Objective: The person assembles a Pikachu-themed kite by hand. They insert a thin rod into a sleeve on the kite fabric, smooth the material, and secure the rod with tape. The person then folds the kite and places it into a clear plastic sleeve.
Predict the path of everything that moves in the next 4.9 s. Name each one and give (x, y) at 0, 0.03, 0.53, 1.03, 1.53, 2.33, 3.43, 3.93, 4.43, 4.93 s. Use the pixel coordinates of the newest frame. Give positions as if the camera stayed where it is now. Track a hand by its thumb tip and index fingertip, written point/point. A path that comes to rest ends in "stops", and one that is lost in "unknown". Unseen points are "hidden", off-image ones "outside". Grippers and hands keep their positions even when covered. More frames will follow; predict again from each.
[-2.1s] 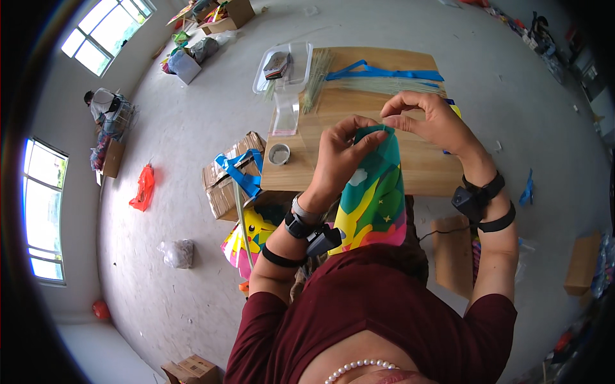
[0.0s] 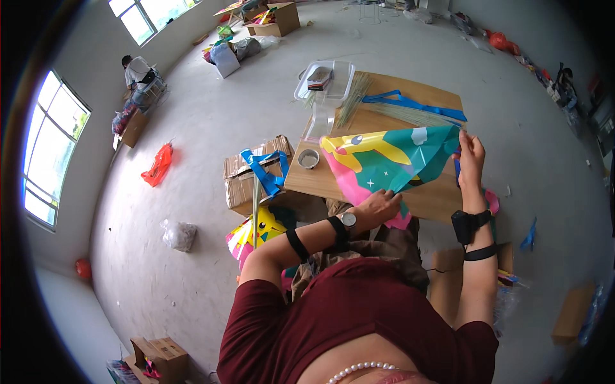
Pikachu kite sheet: (389, 163) (387, 163) (386, 171) (387, 168) (375, 165) (354, 162) (392, 158) (423, 135) (452, 88) (409, 137)
left hand: (391, 211)/(390, 209) (389, 210)/(389, 208) (375, 223)/(377, 221) (367, 212)/(369, 207) (378, 173)/(381, 161) (384, 174)/(391, 161) (390, 202)/(411, 188) (364, 151)/(376, 133) (394, 115)/(402, 110) (348, 171)/(354, 167)
right hand: (461, 132)/(458, 137) (462, 135)/(459, 139) (461, 149)/(459, 155) (468, 159)/(464, 164) (450, 175)/(446, 177) (434, 150)/(419, 139) (459, 149)/(447, 144) (482, 119)/(471, 120) (518, 70)/(503, 67) (465, 164)/(461, 159)

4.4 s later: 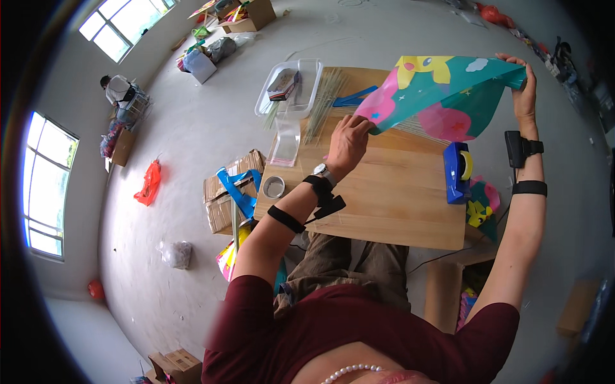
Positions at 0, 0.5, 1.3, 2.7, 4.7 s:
Pikachu kite sheet: (437, 93) (387, 153) (389, 175) (388, 172) (394, 172)
left hand: (363, 133)/(372, 126) (319, 196)/(325, 191) (313, 207)/(322, 199) (340, 234)/(337, 214) (327, 128)/(327, 127)
right hand: (527, 65)/(508, 60) (455, 185)/(450, 178) (438, 212)/(442, 203) (394, 204)/(405, 186) (405, 210)/(412, 191)

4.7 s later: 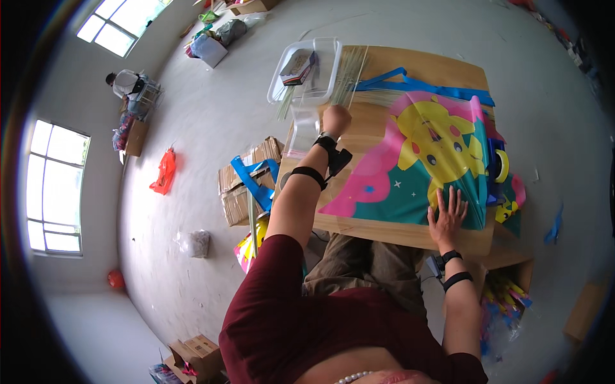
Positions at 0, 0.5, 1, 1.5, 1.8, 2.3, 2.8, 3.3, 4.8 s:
thin pale rod: (357, 81) (349, 70) (343, 146) (384, 229) (391, 237) (393, 219) (393, 215) stops
left hand: (346, 114)/(346, 113) (336, 141)/(337, 136) (308, 204)/(310, 199) (341, 249)/(343, 244) (359, 249)/(362, 243) (365, 226)/(367, 223) (373, 217)/(375, 214) (372, 218)/(375, 215) (373, 212)/(371, 209)
right hand: (432, 208)/(440, 188) (435, 199)/(442, 181) (448, 184)/(455, 170) (439, 203)/(432, 197) (433, 221)/(428, 220) (436, 226)/(434, 220) (438, 237)/(441, 228) (435, 237)/(438, 220) (432, 237)/(431, 219)

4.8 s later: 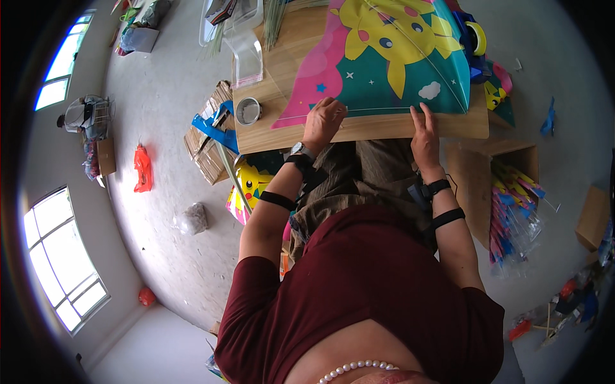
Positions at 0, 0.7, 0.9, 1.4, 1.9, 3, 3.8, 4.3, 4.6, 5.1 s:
thin pale rod: (367, 109) (366, 110) (363, 110) (352, 112) stops
left hand: (345, 113)/(343, 110) (345, 116)/(343, 109) (323, 121)/(323, 111) (284, 137)/(280, 120) (288, 141)/(284, 119) stops

